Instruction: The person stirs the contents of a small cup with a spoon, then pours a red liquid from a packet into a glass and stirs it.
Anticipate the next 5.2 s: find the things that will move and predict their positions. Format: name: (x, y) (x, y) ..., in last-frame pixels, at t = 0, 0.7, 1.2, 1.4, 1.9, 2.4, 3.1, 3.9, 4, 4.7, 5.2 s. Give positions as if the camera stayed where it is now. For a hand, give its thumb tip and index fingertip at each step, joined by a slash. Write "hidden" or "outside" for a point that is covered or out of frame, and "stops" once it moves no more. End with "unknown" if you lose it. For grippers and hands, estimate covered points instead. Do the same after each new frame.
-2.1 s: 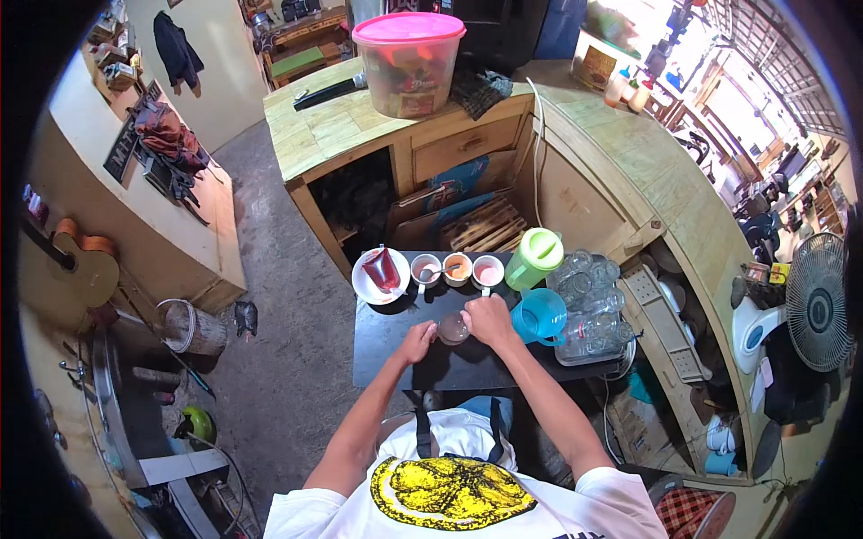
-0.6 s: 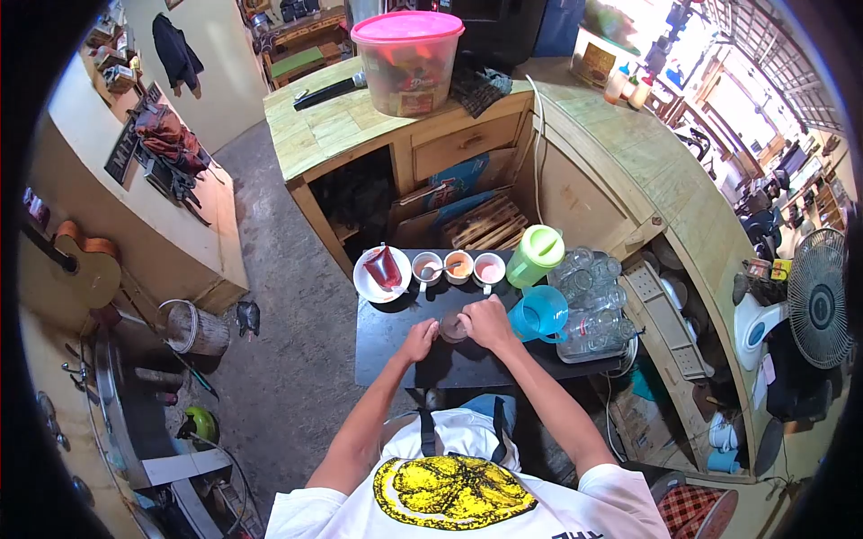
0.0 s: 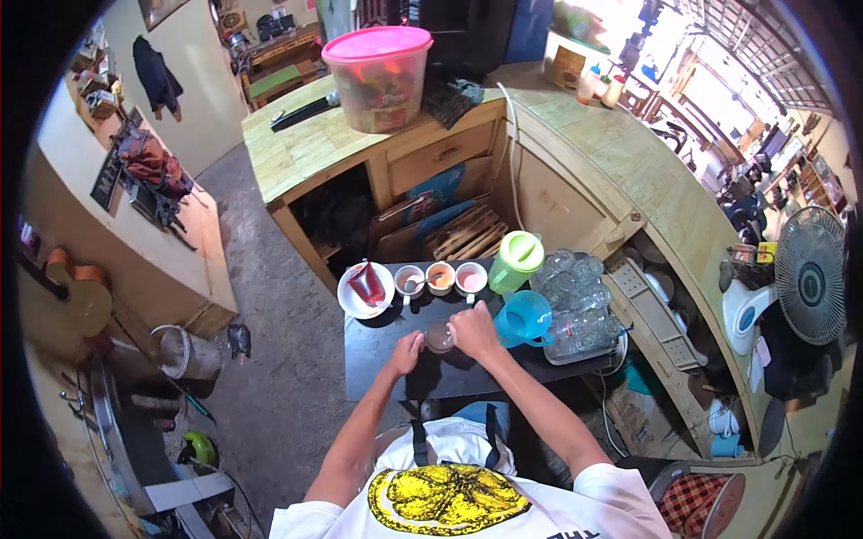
glass mug of brown drink: (438, 338) (436, 338) (436, 338) (439, 339) (438, 338) (438, 338) (441, 337) (440, 336) (440, 337) (448, 331) (462, 321)
metal spoon: (448, 331) (441, 337) (441, 336) (447, 329) (443, 330) (446, 330) (455, 329) (451, 332) (452, 331) (461, 329) (476, 322)
left hand: (421, 334)/(419, 345) (421, 335)/(420, 341) (422, 335)/(421, 340) (421, 335)/(420, 340) (421, 334)/(421, 340) (422, 335)/(421, 340) (424, 332)/(422, 337) (423, 332)/(422, 338) (423, 332)/(422, 338) (430, 325)/(427, 334) (446, 315)/(444, 323)
right hand: (449, 326)/(459, 329) (440, 334)/(449, 335) (441, 336)/(451, 336) (447, 324)/(457, 327) (443, 326)/(453, 329) (445, 327)/(455, 327) (457, 327)/(467, 330) (451, 331)/(461, 333) (452, 332)/(461, 334) (463, 328)/(471, 332) (478, 321)/(486, 324)

